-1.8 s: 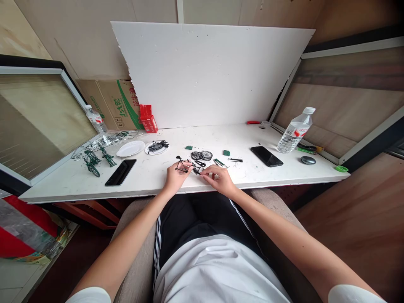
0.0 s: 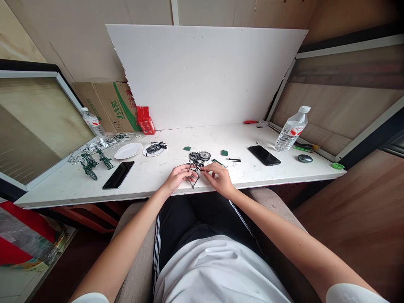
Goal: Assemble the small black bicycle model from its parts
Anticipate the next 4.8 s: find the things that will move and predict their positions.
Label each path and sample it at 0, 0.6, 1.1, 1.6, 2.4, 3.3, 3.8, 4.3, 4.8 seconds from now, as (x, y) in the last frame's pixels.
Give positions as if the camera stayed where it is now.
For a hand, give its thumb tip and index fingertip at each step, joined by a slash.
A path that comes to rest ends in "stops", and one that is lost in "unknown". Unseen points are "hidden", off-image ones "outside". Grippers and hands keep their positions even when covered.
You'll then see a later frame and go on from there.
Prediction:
black model bicycle frame: (193, 177) (191, 179) (190, 180) (191, 180) (201, 181) (194, 181) (196, 179) (187, 174) (188, 175)
left hand: (193, 173)/(195, 170) (196, 169)/(195, 175) (196, 169)/(194, 177) (197, 170)/(192, 177) (202, 181)/(204, 186) (189, 158)/(202, 174) (202, 170)/(202, 167) (190, 161)/(190, 163) (191, 162)/(191, 165)

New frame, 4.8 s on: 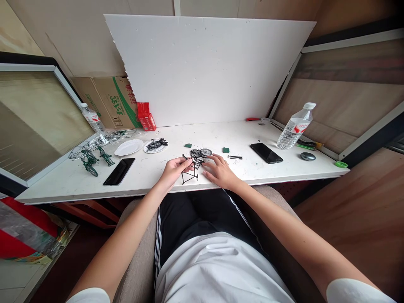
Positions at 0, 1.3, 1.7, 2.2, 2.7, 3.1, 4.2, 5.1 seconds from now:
black model bicycle frame: (189, 172) (190, 172) (190, 173) (190, 173) (193, 175) (195, 177) (200, 176) (198, 177)
left hand: (193, 159)/(192, 162) (194, 161)/(193, 164) (194, 163)/(193, 165) (196, 163)/(194, 166) (199, 166)/(198, 168) (202, 168)/(200, 167) (206, 169)/(203, 166) (206, 170)/(203, 166)
right hand: (204, 173)/(202, 165) (206, 172)/(203, 168) (207, 170)/(205, 170) (205, 171)/(205, 173) (208, 169)/(209, 172) (208, 162)/(208, 165) (206, 162)/(204, 165) (205, 164)/(203, 165)

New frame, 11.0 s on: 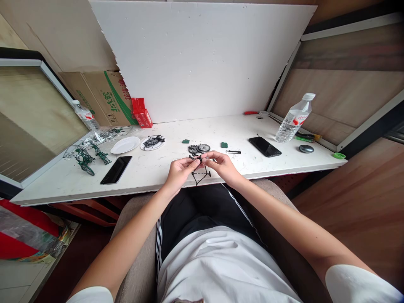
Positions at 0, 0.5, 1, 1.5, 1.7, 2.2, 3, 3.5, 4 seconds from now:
black model bicycle frame: (201, 172) (201, 172) (201, 173) (200, 173) (200, 173) (195, 171) (192, 176) stops
small thin screwdriver: hidden hidden hidden hidden hidden hidden (217, 155) (214, 155) (208, 160)
left hand: (202, 160)/(201, 160) (201, 160)/(201, 161) (200, 160)/(202, 161) (200, 160)/(202, 162) (200, 160)/(202, 162) (196, 159)/(196, 162) (193, 163)/(194, 165) stops
right hand: (202, 159)/(201, 158) (202, 161)/(202, 157) (202, 161)/(202, 159) (202, 160)/(202, 158) (203, 161)/(204, 153) (212, 156)/(216, 159) (215, 153)/(216, 156) (212, 154)/(211, 154) (209, 156)/(209, 160)

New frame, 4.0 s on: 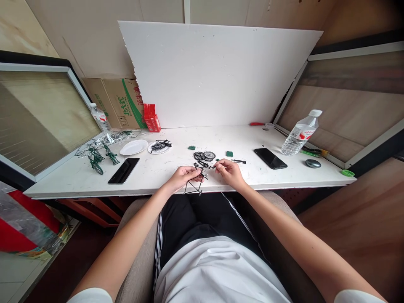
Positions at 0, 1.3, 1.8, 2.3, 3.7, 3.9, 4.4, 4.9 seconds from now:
right hand: (216, 164)/(215, 168) (216, 165)/(215, 169) (215, 165)/(216, 170) (215, 165)/(215, 170) (215, 166)/(221, 177) (217, 164)/(220, 176) (215, 165)/(223, 178) (215, 164)/(225, 178)

